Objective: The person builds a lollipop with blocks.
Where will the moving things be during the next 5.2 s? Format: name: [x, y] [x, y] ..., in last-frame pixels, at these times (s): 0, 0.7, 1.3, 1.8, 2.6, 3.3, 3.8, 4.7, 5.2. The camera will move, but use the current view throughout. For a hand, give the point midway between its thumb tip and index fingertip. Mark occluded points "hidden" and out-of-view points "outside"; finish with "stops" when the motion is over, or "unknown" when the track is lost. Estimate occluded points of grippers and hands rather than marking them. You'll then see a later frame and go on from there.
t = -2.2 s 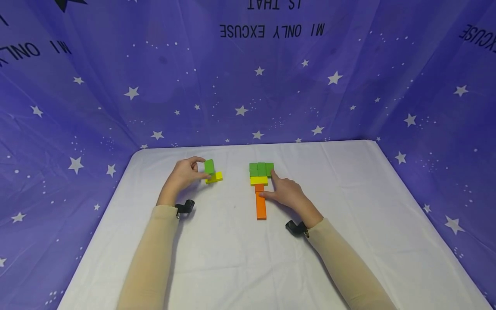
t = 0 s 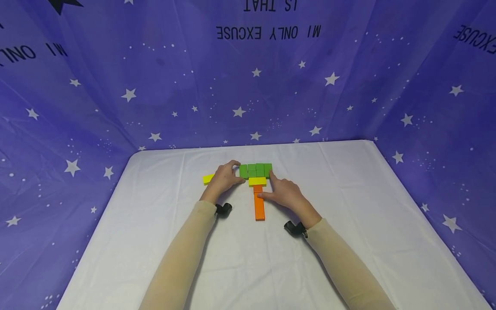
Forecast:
yellow rectangular block: [211, 178] [211, 178] [211, 178] [211, 178] [212, 178] [214, 176] [223, 167] [245, 160] [252, 159]
left hand: [241, 173] [241, 173] [235, 173] [211, 170] [204, 181] [206, 178] [216, 169] [239, 161] [246, 160]

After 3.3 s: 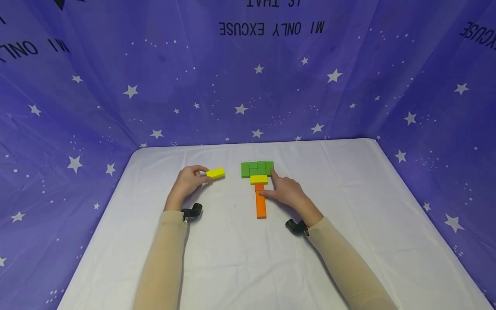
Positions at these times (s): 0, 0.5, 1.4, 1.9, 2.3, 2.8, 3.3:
yellow rectangular block: [215, 173] [225, 164] [247, 157] [254, 156] stops
left hand: [208, 175] [218, 167] [240, 159] [248, 157] stops

